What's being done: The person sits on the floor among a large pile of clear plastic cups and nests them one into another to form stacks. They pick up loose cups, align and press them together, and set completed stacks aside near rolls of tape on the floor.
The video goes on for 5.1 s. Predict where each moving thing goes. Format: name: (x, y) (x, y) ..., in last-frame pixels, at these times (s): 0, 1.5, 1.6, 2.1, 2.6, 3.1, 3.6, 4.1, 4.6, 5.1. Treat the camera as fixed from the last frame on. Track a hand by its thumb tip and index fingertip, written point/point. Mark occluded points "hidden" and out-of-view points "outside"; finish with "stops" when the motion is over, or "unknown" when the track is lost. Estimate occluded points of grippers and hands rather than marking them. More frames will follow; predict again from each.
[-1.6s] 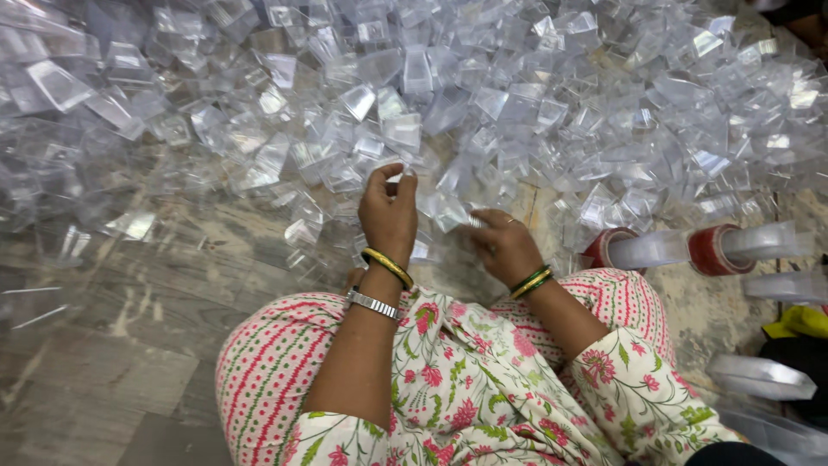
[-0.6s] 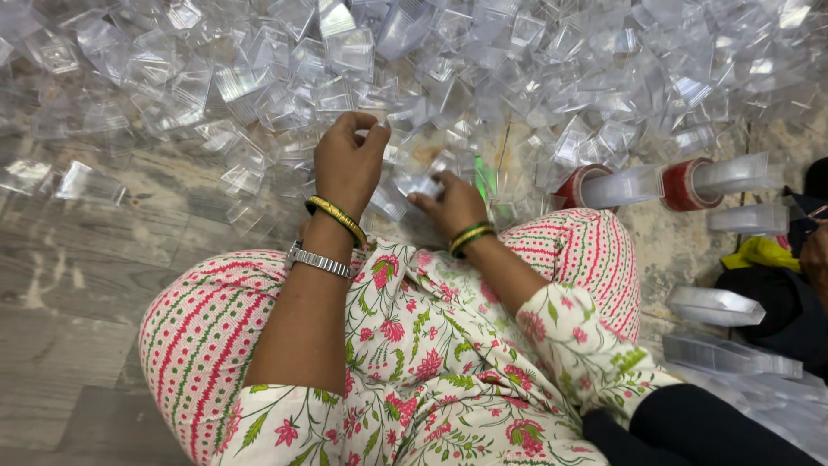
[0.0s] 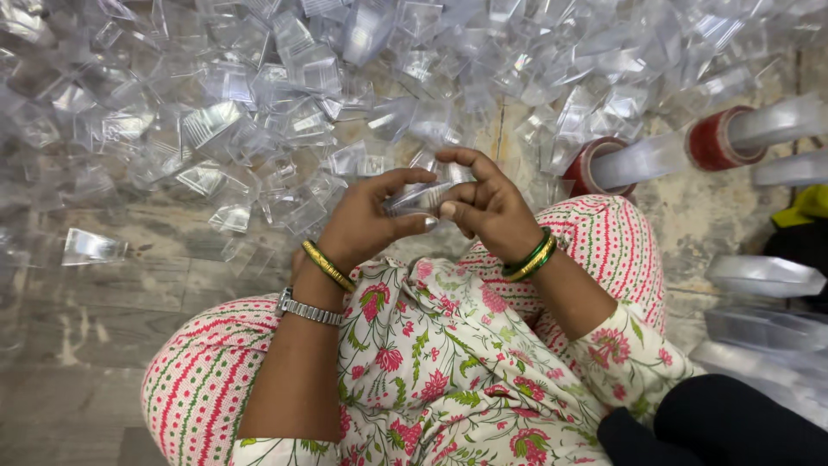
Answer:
stack of clear plastic cups: (414, 201) (404, 198) (401, 200) (377, 184) (365, 183) (371, 186) (372, 185) (363, 169) (363, 163) (395, 208)
clear plastic cup: hidden hidden hidden (427, 184) (427, 184) (426, 192) (425, 199) (377, 197) (403, 196) (405, 193)
left hand: (427, 227)/(433, 179) (398, 169)/(415, 164) (388, 159)/(414, 165) (371, 148)/(372, 157) (363, 144)/(355, 157) (371, 150)/(361, 165) (374, 153)/(361, 165) (362, 132)/(349, 151) (360, 128)/(349, 146) (403, 171)/(389, 167)
right hand: (444, 207)/(442, 155) (464, 151)/(457, 138) (452, 164)/(447, 147) (434, 182)/(434, 157) (442, 162)/(438, 153) (431, 179)/(433, 162) (436, 169)/(436, 163) (399, 177)/(402, 175) (436, 170)/(440, 163) (449, 172)/(441, 163)

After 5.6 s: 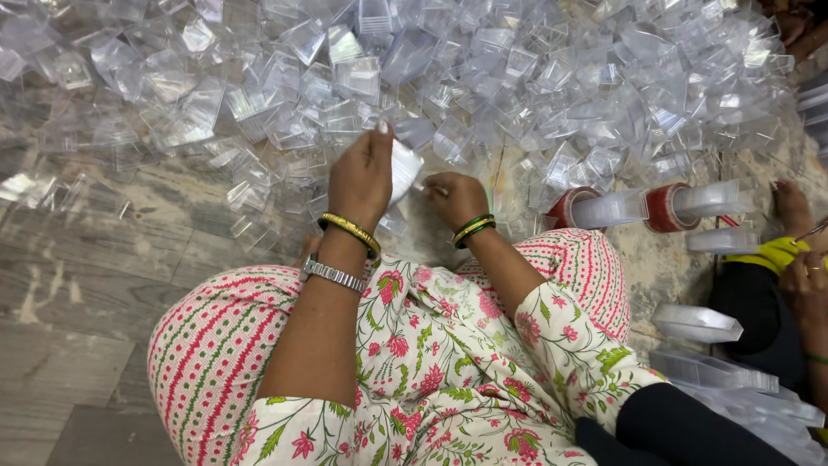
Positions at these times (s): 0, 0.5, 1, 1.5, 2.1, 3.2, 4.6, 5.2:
stack of clear plastic cups: (399, 171) (388, 156) (380, 166) (410, 206) (405, 220) (415, 209) (412, 199) (412, 192)
clear plastic cup: hidden (415, 181) (410, 192) (462, 163) (458, 179) (459, 175) (512, 216) (480, 170)
left hand: (387, 127)/(388, 145) (367, 107)/(373, 125) (382, 126)/(372, 132) (423, 162)/(430, 178) (425, 180)/(432, 195) (417, 150)/(440, 174) (409, 151)/(433, 165) (407, 145)/(428, 156)
right hand: (431, 182)/(426, 166) (423, 174)/(420, 174) (399, 186)/(399, 172) (475, 190)/(475, 175) (482, 205)/(482, 190) (486, 199)/(489, 188) (523, 182)/(515, 163) (496, 196)/(490, 183)

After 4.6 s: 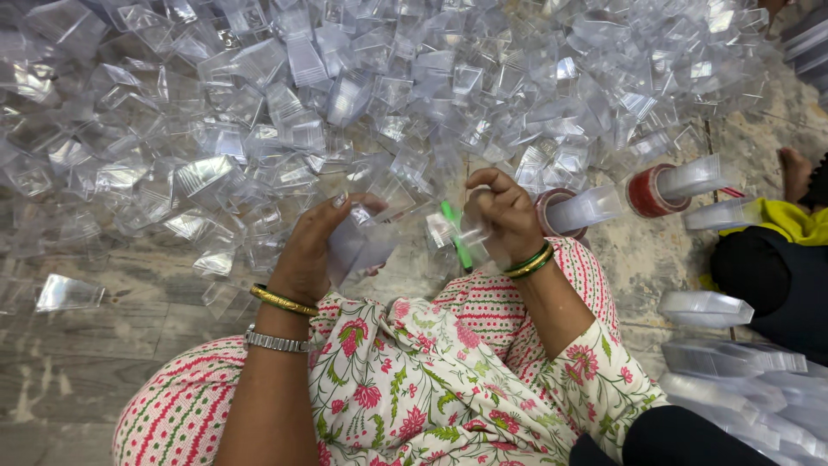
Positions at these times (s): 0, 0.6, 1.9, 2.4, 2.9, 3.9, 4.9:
stack of clear plastic cups: (358, 246) (358, 238) (329, 219) (339, 213) (322, 221) (346, 229) (340, 236)
clear plastic cup: (474, 239) (437, 197) (439, 228) hidden hidden hidden hidden
clear plastic cup: hidden hidden (400, 232) (394, 210) (578, 164) (617, 182) (619, 200)
left hand: (344, 201)/(377, 207) (342, 195)/(370, 199) (306, 170)/(320, 180) (318, 168)/(326, 173) (302, 169)/(310, 188) (345, 183)/(343, 194) (342, 186)/(340, 197)
right hand: (477, 205)/(467, 186) (457, 220)/(448, 208) (442, 210)/(438, 207) (399, 212)/(404, 204) (585, 167)/(589, 156) (626, 176)/(636, 187) (629, 196)/(632, 191)

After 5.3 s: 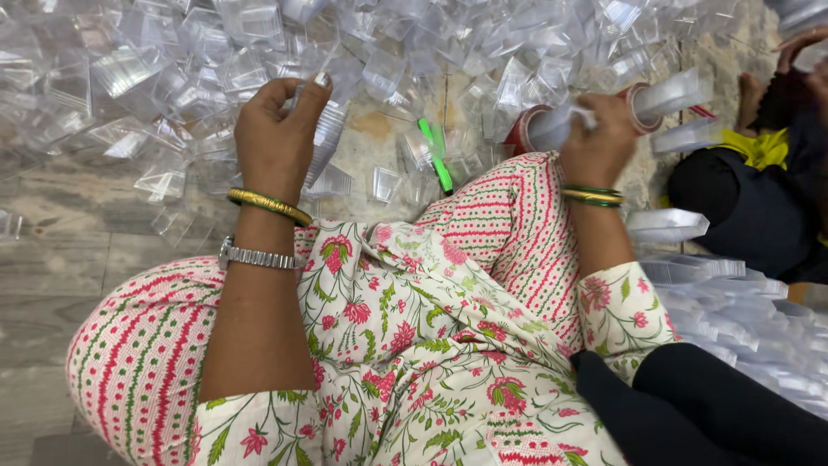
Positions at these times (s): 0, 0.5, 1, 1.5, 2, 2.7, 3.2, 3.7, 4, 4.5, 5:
stack of clear plastic cups: (323, 138) (328, 139) (328, 135) (335, 166) (353, 172) (358, 167) (358, 166) (354, 164) (351, 164) (350, 160) (341, 162)
clear plastic cup: (417, 150) (416, 138) (405, 132) (403, 135) (405, 132) (412, 128) (420, 121) (426, 116) (450, 100) (429, 156) (623, 98)
left hand: (321, 80)/(315, 98) (327, 81)/(318, 98) (330, 103)/(302, 111) (351, 134)/(324, 129) (388, 175)/(375, 136) (387, 174)/(383, 138) (386, 171)/(375, 136) (381, 168)/(370, 132) (381, 160)/(368, 127) (372, 150)/(363, 124) (364, 142)/(353, 114)
right hand: (569, 118)/(571, 103) (442, 149)/(439, 140) (418, 135)/(422, 122) (417, 130)/(410, 116) (417, 127)/(416, 114) (423, 124)/(423, 114) (430, 113)/(434, 105) (437, 109)/(441, 102) (452, 107)/(460, 87) (430, 150)/(418, 139) (627, 108)/(627, 87)

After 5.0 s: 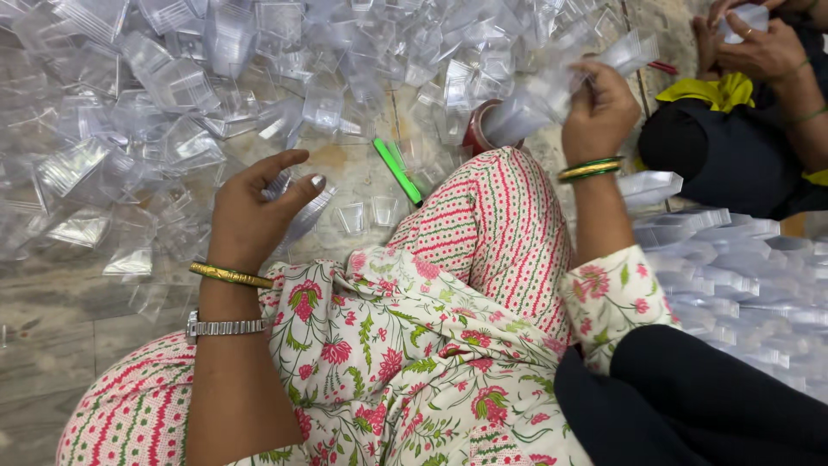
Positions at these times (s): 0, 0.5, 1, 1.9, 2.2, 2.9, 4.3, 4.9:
stack of clear plastic cups: (300, 207) (306, 203) (310, 212) (315, 198) (308, 193) (323, 203) (244, 166) (242, 166)
clear plastic cup: (556, 88) (486, 118) (364, 158) (326, 175) hidden hidden hidden hidden
clear plastic cup: hidden hidden hidden hidden hidden hidden (332, 112) (356, 121)
left hand: (316, 184)/(302, 158) (280, 152)/(312, 158) (324, 186)/(317, 169) (296, 153)/(315, 151) (250, 138)/(304, 151) (251, 138)/(292, 122) (215, 125)/(189, 119) (213, 123)/(189, 121)
right hand: (571, 90)/(566, 71) (498, 104)/(494, 90) (370, 149)/(361, 135) (366, 176)/(364, 172) (373, 205)/(369, 195) (365, 196)/(324, 149) (331, 191)/(324, 179) (363, 137)/(367, 115)

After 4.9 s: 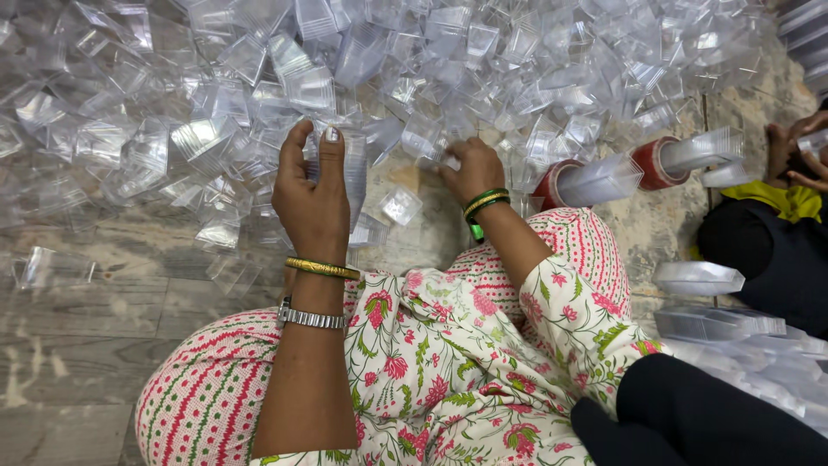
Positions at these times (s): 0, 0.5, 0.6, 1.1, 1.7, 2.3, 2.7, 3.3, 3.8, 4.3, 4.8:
stack of clear plastic cups: (343, 175) (349, 174) (350, 175) (376, 205) (388, 211) (391, 194) (392, 196) (389, 191) (386, 190) stops
clear plastic cup: (437, 153) (439, 173) (437, 173) (446, 165) (439, 169) (447, 156) (445, 151) (460, 146) (464, 147) (502, 130) (467, 148)
left hand: (334, 133)/(308, 125) (343, 136)/(318, 129) (343, 136)/(320, 131) (387, 173)/(367, 161) (423, 210)/(407, 166) (426, 193)/(412, 150) (425, 192)/(408, 156) (422, 191)/(407, 150) (420, 188)/(402, 151) stops
right hand: (438, 168)/(447, 149) (444, 177)/(438, 156) (446, 182)/(436, 160) (464, 172)/(461, 167) (467, 174)/(467, 162) (475, 172)/(482, 159) (480, 164)/(476, 154) (487, 159)/(485, 149) (501, 154)/(505, 147) (522, 150)/(523, 141) (489, 171)/(496, 155)

